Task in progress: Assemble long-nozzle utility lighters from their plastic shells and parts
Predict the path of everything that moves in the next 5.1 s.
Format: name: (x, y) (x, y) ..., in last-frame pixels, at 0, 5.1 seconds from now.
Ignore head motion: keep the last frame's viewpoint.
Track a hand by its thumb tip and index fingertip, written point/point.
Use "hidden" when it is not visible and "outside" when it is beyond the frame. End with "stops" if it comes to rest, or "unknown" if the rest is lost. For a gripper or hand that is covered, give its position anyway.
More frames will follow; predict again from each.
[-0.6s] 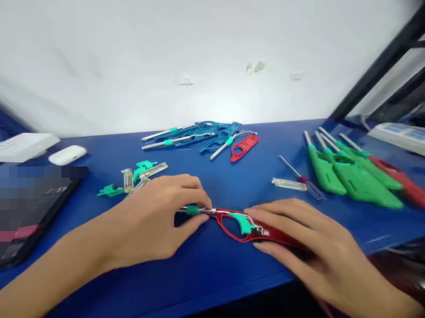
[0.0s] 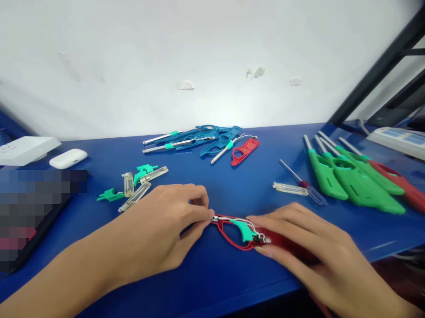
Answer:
clear plastic fuel tank: (128, 184) (100, 180)
left hand: (207, 218)/(209, 235) (126, 194)/(117, 202)

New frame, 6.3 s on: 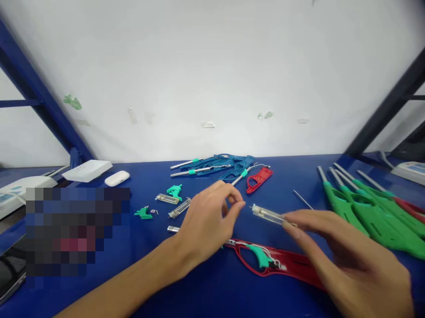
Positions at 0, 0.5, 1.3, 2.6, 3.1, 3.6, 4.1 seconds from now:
clear plastic fuel tank: (271, 216) (278, 214) (278, 217) (275, 228) (280, 225) (266, 224) (261, 229)
left hand: (242, 205)/(243, 209) (259, 204)/(255, 205) (262, 210)/(260, 212) (263, 224)/(241, 217) (269, 222)/(242, 217) (264, 225)/(235, 218) (252, 233)/(231, 222)
right hand: (289, 228)/(285, 223) (297, 227)/(293, 222) (298, 227)/(292, 223) (304, 234)/(289, 227) (305, 232)/(297, 223) (301, 241)/(275, 226) (304, 245)/(269, 230)

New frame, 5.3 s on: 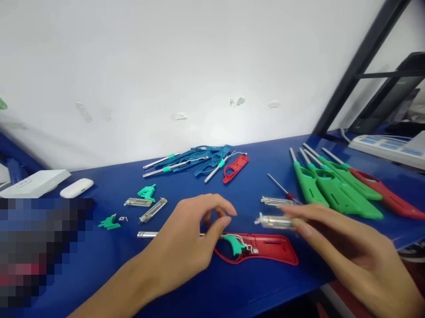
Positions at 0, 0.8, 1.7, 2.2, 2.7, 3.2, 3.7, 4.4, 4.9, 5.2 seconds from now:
red lighter body with metal nozzle and green trigger: (235, 245) (235, 245) (235, 245) (228, 252) (231, 253) (235, 255) (235, 256) stops
clear plastic fuel tank: (277, 222) (280, 235) (283, 238) (277, 237) (271, 227) (267, 231) (266, 232) (266, 234) stops
right hand: (295, 227)/(281, 212) (296, 239)/(280, 229) (294, 239)/(276, 226) (294, 241)/(283, 238) (280, 229)/(273, 221) (277, 231)/(268, 224) (278, 233)/(268, 227) (284, 236)/(273, 233) stops

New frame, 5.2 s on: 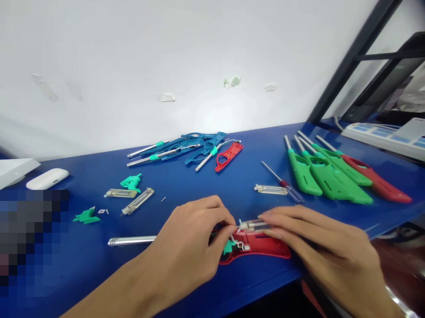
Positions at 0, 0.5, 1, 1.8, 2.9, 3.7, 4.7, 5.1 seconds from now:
clear plastic fuel tank: (258, 224) (258, 226) (257, 226) (257, 227) (257, 228) (256, 229) (258, 237) (255, 237)
left hand: (231, 222)/(236, 237) (230, 226)/(236, 241) (230, 227)/(235, 242) (230, 226)/(234, 243) (229, 229)/(230, 248) (229, 228)/(228, 248) (236, 262)/(239, 235) (237, 264)/(242, 234)
right hand: (278, 226)/(264, 223) (281, 227)/(266, 227) (280, 229)/(264, 223) (280, 230)/(264, 224) (285, 229)/(269, 226) (281, 231)/(266, 224) (275, 233)/(263, 235) (268, 236)/(259, 236)

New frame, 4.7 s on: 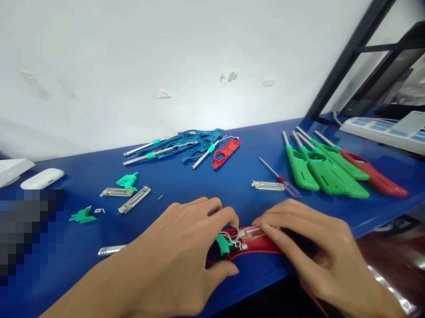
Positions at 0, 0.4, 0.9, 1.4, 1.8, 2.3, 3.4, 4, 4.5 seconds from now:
left hand: (232, 258)/(236, 232) (233, 261)/(239, 231) (231, 266)/(236, 245) (234, 267)/(236, 249) (232, 266)/(235, 252) (232, 268)/(235, 253) (212, 227)/(215, 240) (212, 229)/(214, 246) (213, 229)/(218, 249)
right hand: (271, 229)/(259, 231) (265, 232)/(255, 233) (269, 218)/(272, 224) (262, 218)/(264, 219) (259, 218)/(258, 220) (258, 217)/(258, 221) (257, 221)/(256, 218) (258, 222)/(258, 222) (257, 222)/(258, 222)

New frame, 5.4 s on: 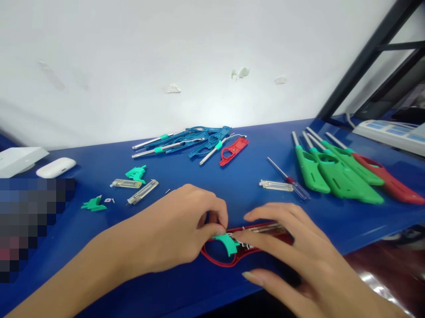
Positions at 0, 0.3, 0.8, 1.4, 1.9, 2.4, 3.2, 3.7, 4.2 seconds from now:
red lighter body with metal nozzle and green trigger: (228, 245) (229, 245) (229, 245) (229, 245) (229, 245) (229, 246) (229, 247) (226, 249) (223, 234)
left hand: (214, 224)/(221, 242) (215, 225)/(220, 241) (210, 226)/(222, 241) (220, 222)/(243, 234) (213, 229)/(247, 245) (213, 227)/(251, 256) (211, 229)/(250, 257) (212, 228)/(246, 252) (216, 218)/(240, 224)
right hand: (251, 270)/(239, 238) (248, 267)/(236, 238) (250, 265)/(236, 237) (274, 232)/(268, 231) (269, 236)/(267, 231) (269, 236)/(267, 231) (272, 232)/(277, 246) (262, 188)/(249, 189) (235, 158)/(231, 154)

